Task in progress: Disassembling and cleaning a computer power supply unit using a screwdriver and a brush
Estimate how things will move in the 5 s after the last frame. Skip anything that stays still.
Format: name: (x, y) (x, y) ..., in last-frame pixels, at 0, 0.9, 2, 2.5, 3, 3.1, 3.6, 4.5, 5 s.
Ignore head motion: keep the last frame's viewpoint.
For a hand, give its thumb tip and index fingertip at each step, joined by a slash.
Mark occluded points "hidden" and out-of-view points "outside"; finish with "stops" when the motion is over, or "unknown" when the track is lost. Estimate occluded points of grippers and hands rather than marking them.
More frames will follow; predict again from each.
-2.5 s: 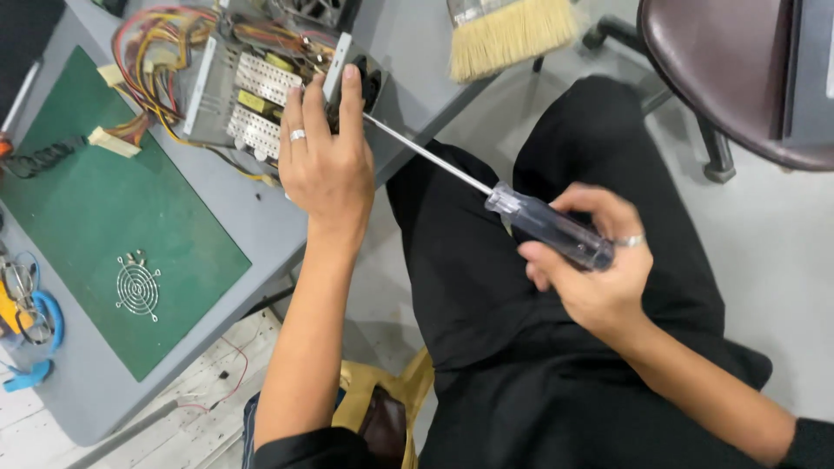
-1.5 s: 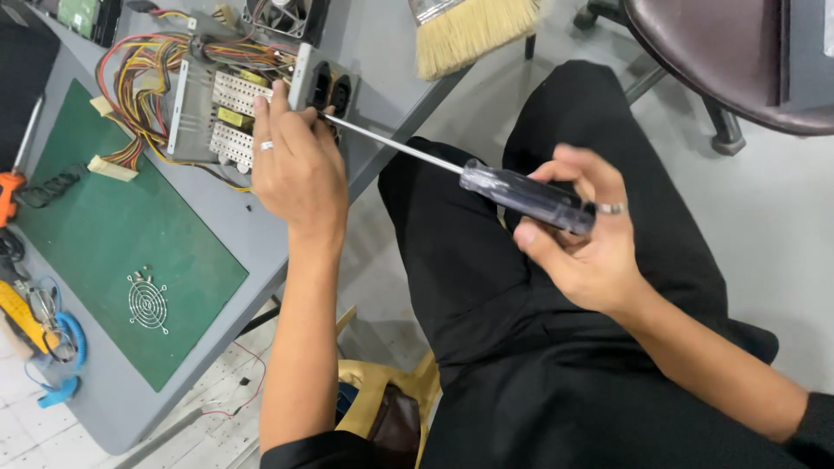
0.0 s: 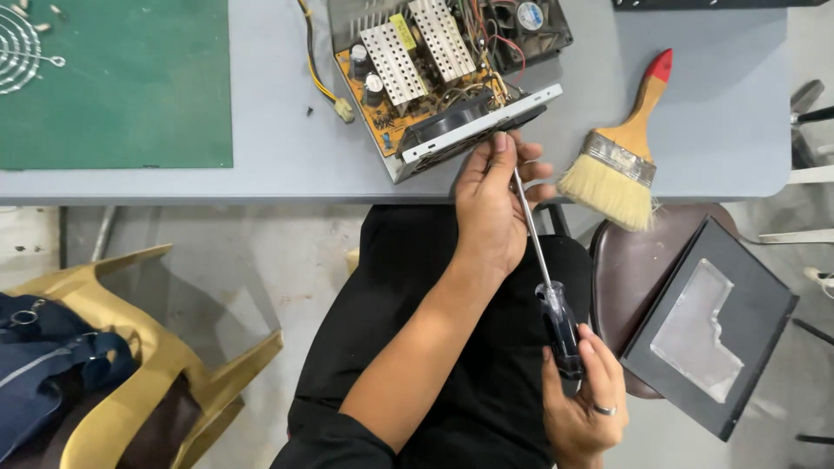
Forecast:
screwdriver with clear dark handle: (551, 300) (558, 313) (773, 181) (729, 135) stops
open power supply unit: (424, 76) (424, 76) (424, 76) (424, 76) (427, 73) (425, 71) (432, 74) (430, 93) (426, 102)
left hand: (506, 139)/(519, 140) (497, 141)/(525, 140) (508, 163)/(518, 185) (494, 167)/(481, 186) (483, 136)/(478, 169) (483, 137)/(479, 171) (489, 130)/(484, 166) (435, 125)/(436, 163) (284, 125)/(291, 145)
right hand: (549, 350)/(588, 344) (564, 372)/(561, 341) (779, 232)/(806, 217) (727, 174)/(785, 156) (504, 134)/(569, 105) (504, 132)/(566, 108) (513, 133)/(567, 115) (508, 160)/(558, 145) (512, 155)/(560, 138)

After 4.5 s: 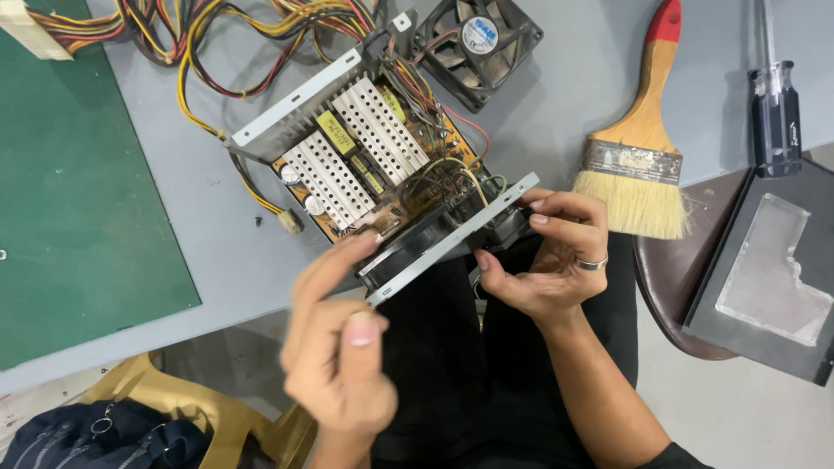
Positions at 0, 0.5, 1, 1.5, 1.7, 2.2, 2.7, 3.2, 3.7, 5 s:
open power supply unit: (378, 167) (377, 168) (382, 172) (383, 183) (376, 181) (364, 172) (365, 171) (387, 178) (378, 175) (371, 190)
left hand: (361, 317)/(385, 325) (219, 287)/(234, 306) (202, 273)/(217, 293) (183, 260)/(201, 289) (184, 265)/(200, 296) (178, 286)/(192, 307) (183, 299)/(182, 315) (167, 300)/(162, 315) (128, 275)/(133, 278) (498, 314)/(413, 287)
right hand: (480, 252)/(537, 224) (483, 251)/(537, 217) (502, 251)/(548, 216) (499, 252)/(547, 219) (479, 265)/(536, 233) (485, 262)/(539, 228) (486, 270)/(539, 235) (486, 270)/(537, 239) (480, 256)/(528, 222) (672, 210)/(711, 188)

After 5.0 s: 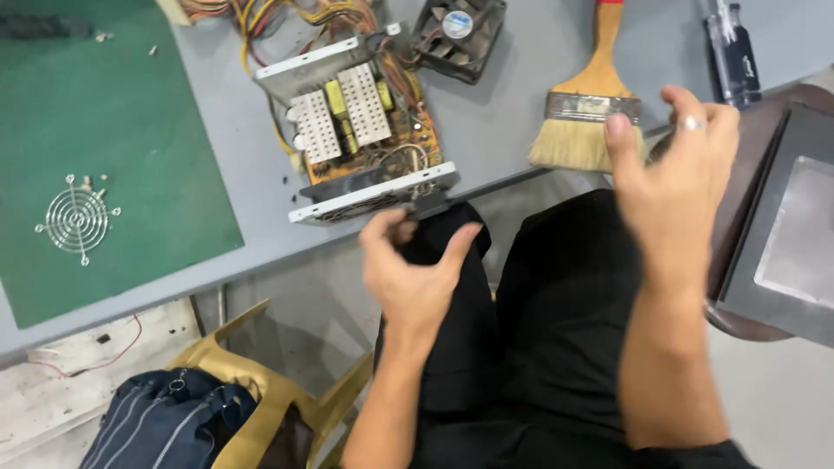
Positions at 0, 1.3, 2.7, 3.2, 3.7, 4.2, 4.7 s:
open power supply unit: (358, 130) (348, 137) (406, 160) (377, 133) (369, 143) (363, 138) (352, 127)
wooden paintbrush with red tip: (596, 91) (513, 211) (473, 247) (488, 231) (474, 284) (468, 260) (587, 107)
left hand: (464, 228)/(399, 214) (436, 222)/(408, 207) (434, 204)/(423, 215) (413, 204)/(403, 213) (403, 211)/(404, 212) (391, 221)/(397, 215) (434, 220)/(371, 158)
right hand: (603, 130)/(646, 115) (507, 220)/(485, 200) (466, 269)/(467, 235) (457, 255)/(457, 238) (462, 299)/(493, 283) (493, 311)/(510, 286) (577, 143)/(601, 94)

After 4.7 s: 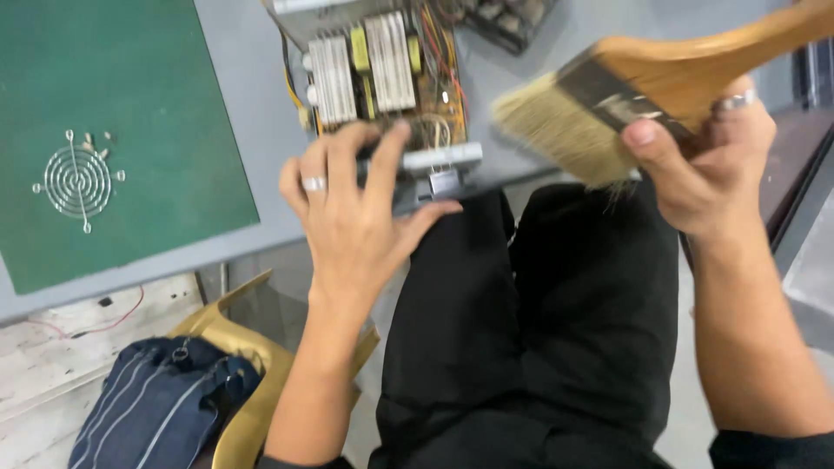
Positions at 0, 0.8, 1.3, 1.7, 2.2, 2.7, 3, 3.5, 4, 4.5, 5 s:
open power supply unit: (378, 91) (365, 77) (363, 74) (367, 84) (377, 132) (372, 142) (373, 129) (380, 132) (372, 132) (371, 137) (372, 143)
wooden paintbrush with red tip: (652, 85) (528, 89) (510, 74) (585, 68) (539, 218) (547, 220) (564, 181) (573, 193) (531, 175) (504, 211) (520, 221)
black cooling fan with blue and white label: (506, 16) (506, 16) (506, 16) (506, 16) (516, 23) (514, 45) stops
left hand: (465, 207)/(398, 130) (420, 163)/(413, 146) (421, 167)/(411, 140) (414, 187)/(403, 160) (435, 262)/(367, 220) (430, 256)/(361, 236) (432, 247)/(365, 226) (433, 252)/(367, 228) (426, 255)/(366, 231) (422, 254)/(362, 232) (413, 250)/(357, 228)
right hand: (640, 127)/(674, 70) (546, 117)/(547, 88) (540, 92)/(563, 62) (586, 96)/(604, 42) (539, 236)/(538, 203) (541, 244)/(555, 208) (563, 207)/(579, 155) (566, 224)/(592, 181) (530, 211)/(552, 177) (499, 203)/(472, 192) (520, 232)/(513, 218)

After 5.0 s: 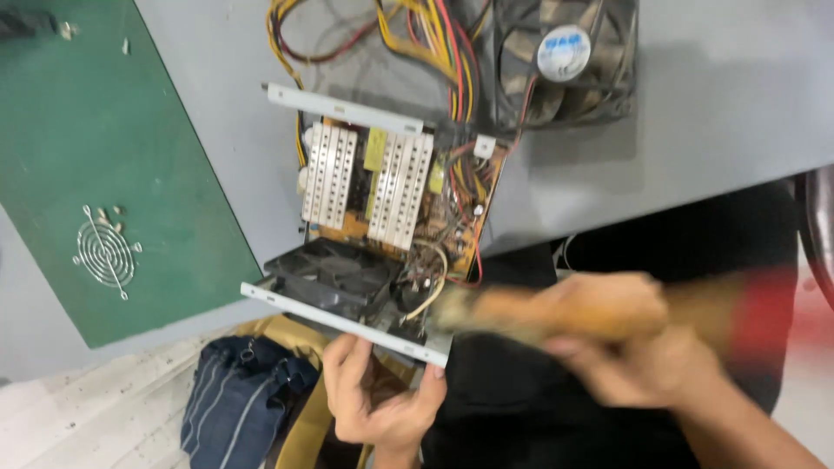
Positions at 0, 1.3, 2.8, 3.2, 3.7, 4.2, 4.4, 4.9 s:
open power supply unit: (375, 219) (368, 216) (321, 157) (337, 166) (331, 162) stops
wooden paintbrush with red tip: (567, 310) (523, 251) (251, 229) (419, 263) (366, 312) (359, 311) (353, 301) (338, 304)
left hand: (432, 355)/(366, 328) (417, 364)/(357, 348) (314, 297)/(268, 265) (317, 303)/(268, 256) (320, 295)/(271, 250) (320, 287)/(272, 246) (319, 289)/(270, 245) (329, 293)/(258, 241)
right hand: (566, 331)/(558, 299) (536, 306)/(604, 260) (326, 272)/(331, 226) (425, 307)/(449, 290) (365, 340)/(388, 309) (400, 355)/(418, 316) (378, 351)/(400, 309) (354, 348)/(378, 312)

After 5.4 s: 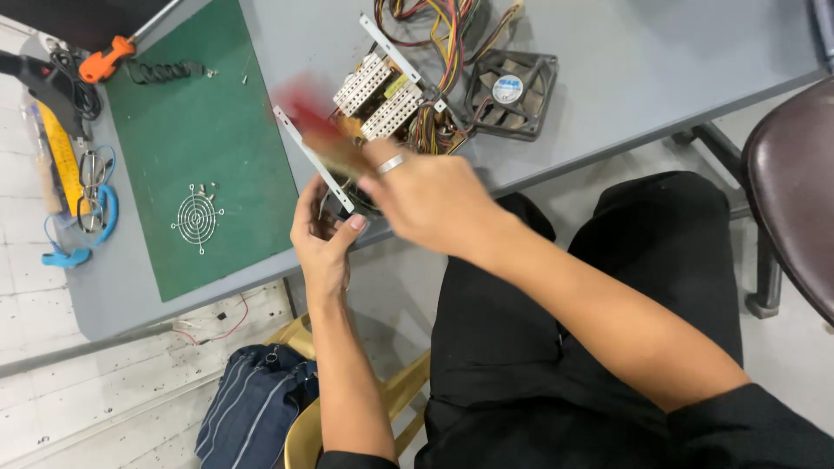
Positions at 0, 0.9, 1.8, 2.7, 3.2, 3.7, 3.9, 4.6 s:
open power supply unit: (371, 120) (370, 124) (372, 127) (377, 125) (379, 131) (378, 136) (375, 138) (382, 124)
wooden paintbrush with red tip: (341, 150) (445, 160) (453, 174) (443, 187) (433, 185) (527, 306) (509, 256) (530, 238)
left hand: (362, 217)/(320, 176) (361, 226)/(321, 183) (361, 227)/(328, 188) (342, 166)/(313, 146) (339, 163)/(315, 149) (341, 169)/(314, 154) (340, 170)/(311, 154) (346, 180)/(316, 161)
right hand: (372, 186)/(374, 160) (438, 206)/(461, 176) (446, 193)/(455, 175) (437, 203)/(435, 193) (427, 189)/(421, 191) (517, 319)/(535, 317) (497, 261)/(494, 268) (513, 263)/(512, 249)

